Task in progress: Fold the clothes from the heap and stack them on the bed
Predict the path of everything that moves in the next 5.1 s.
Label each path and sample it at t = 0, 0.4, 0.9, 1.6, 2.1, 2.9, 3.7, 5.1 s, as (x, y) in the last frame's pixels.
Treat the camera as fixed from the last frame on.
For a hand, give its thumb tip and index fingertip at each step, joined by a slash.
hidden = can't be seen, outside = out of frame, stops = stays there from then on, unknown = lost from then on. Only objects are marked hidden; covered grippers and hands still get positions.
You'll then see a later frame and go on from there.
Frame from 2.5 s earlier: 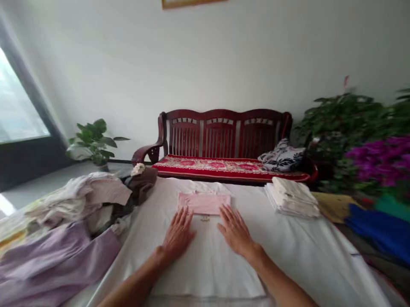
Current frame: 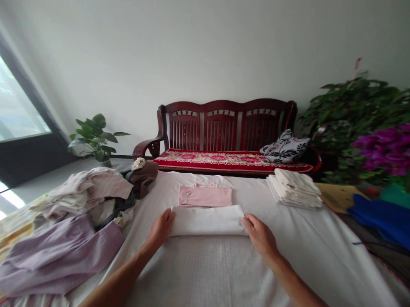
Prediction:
white shirt with pink sleeves: (206, 211) (207, 212) (207, 212) (206, 212) (206, 212) (206, 212) (207, 212) (204, 197)
left hand: (175, 214)/(175, 220) (176, 213)/(175, 213) (174, 214)/(174, 204) (187, 238)/(192, 218) (213, 251)/(218, 231) (196, 254)/(205, 234) (171, 231)/(176, 233) (180, 185)/(180, 185)
right hand: (243, 219)/(242, 224) (246, 221)/(243, 220) (247, 222)/(246, 218) (235, 233)/(231, 216) (246, 224)/(241, 209) (234, 245)/(228, 225) (250, 233)/(235, 227) (229, 186)/(229, 188)

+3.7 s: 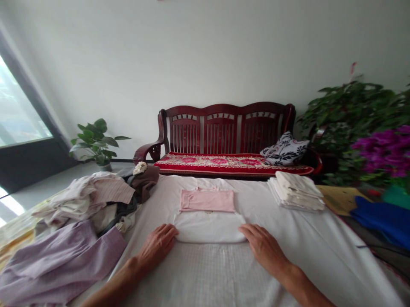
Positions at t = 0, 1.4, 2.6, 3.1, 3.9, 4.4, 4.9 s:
white shirt with pink sleeves: (209, 217) (206, 200) (205, 200) (207, 199) (209, 197) (211, 217) (214, 218)
left hand: (173, 236)/(178, 238) (181, 189)/(182, 189) (193, 197)/(193, 190) (179, 212)/(189, 203) (182, 184)/(182, 180) (181, 200)/(182, 194) (207, 221)/(207, 206)
right hand: (253, 237)/(237, 231) (231, 190)/(230, 191) (216, 197)/(218, 188) (228, 210)/(224, 201) (237, 185)/(233, 181) (244, 197)/(240, 195) (227, 215)/(227, 203)

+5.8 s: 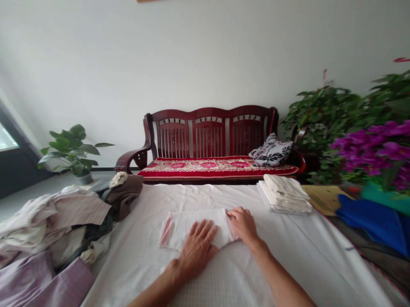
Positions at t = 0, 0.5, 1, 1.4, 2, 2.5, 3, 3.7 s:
left hand: (213, 247)/(219, 227) (217, 249)/(218, 227) (179, 223)/(184, 221) (166, 218)/(163, 227) (167, 219)/(165, 224) (161, 240)/(164, 223) (160, 235)/(165, 234) (169, 214)/(165, 214)
right hand: (235, 216)/(226, 214) (229, 214)/(223, 206) (222, 224)/(217, 213) (182, 248)/(181, 246) (175, 238)/(174, 244) (172, 238)/(172, 241) (172, 238)/(172, 242) (171, 244)/(165, 243)

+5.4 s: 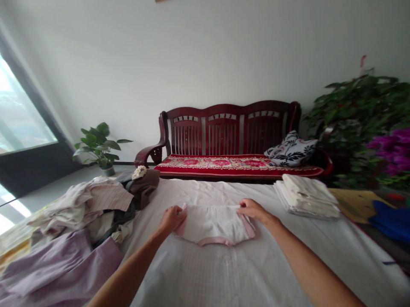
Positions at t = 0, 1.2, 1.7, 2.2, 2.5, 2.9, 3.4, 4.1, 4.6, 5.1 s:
white shirt with pink sleeves: (213, 224) (217, 235) (212, 234) (212, 234) (214, 234) (215, 234) (215, 233) (225, 230) (235, 234) (236, 233)
left hand: (186, 211)/(183, 214) (181, 226)/(194, 225) (200, 232)/(199, 215) (182, 223)/(178, 220) (181, 220)/(180, 219) (190, 221)/(185, 222) (191, 225)/(190, 222) (228, 215)/(224, 211) (236, 217)/(232, 210) (225, 233)/(228, 213)

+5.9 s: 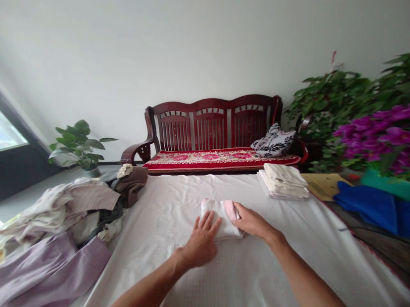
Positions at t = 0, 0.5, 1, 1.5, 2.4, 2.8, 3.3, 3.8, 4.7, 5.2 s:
white shirt with pink sleeves: (222, 219) (217, 221) (218, 223) (217, 220) (215, 229) (216, 229) (215, 229) (216, 230) (216, 229) (219, 227)
left hand: (212, 246)/(221, 219) (211, 213)/(216, 208) (212, 216)/(212, 204) (213, 213)/(209, 203) (190, 224)/(194, 213) (195, 229)/(198, 217) (198, 219)/(201, 215) (193, 228)/(199, 220) (190, 227)/(200, 226) (209, 221)/(207, 217)
right hand: (233, 216)/(231, 203) (220, 218)/(218, 205) (223, 219)/(221, 204) (224, 217)/(222, 202) (219, 227)/(214, 214) (218, 219)/(215, 220) (213, 220)/(209, 211) (228, 226)/(211, 226) (221, 254)/(214, 249) (224, 262)/(216, 250)

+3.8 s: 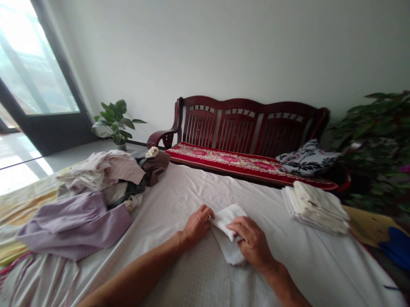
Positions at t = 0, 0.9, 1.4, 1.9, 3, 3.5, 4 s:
white shirt with pink sleeves: (230, 234) (231, 232) (234, 232) (238, 236) (249, 225) (273, 240) (322, 169)
left hand: (205, 223)/(213, 218) (203, 222)/(213, 224) (223, 222)/(220, 218) (225, 229)/(231, 220) (230, 228)/(235, 228) (238, 239)/(244, 215) (209, 231)/(218, 226)
right hand: (245, 234)/(227, 228) (232, 259)/(226, 251) (234, 267)/(228, 253) (254, 237)/(258, 220) (270, 234)/(275, 200) (282, 239)/(274, 232) (338, 184)/(327, 168)

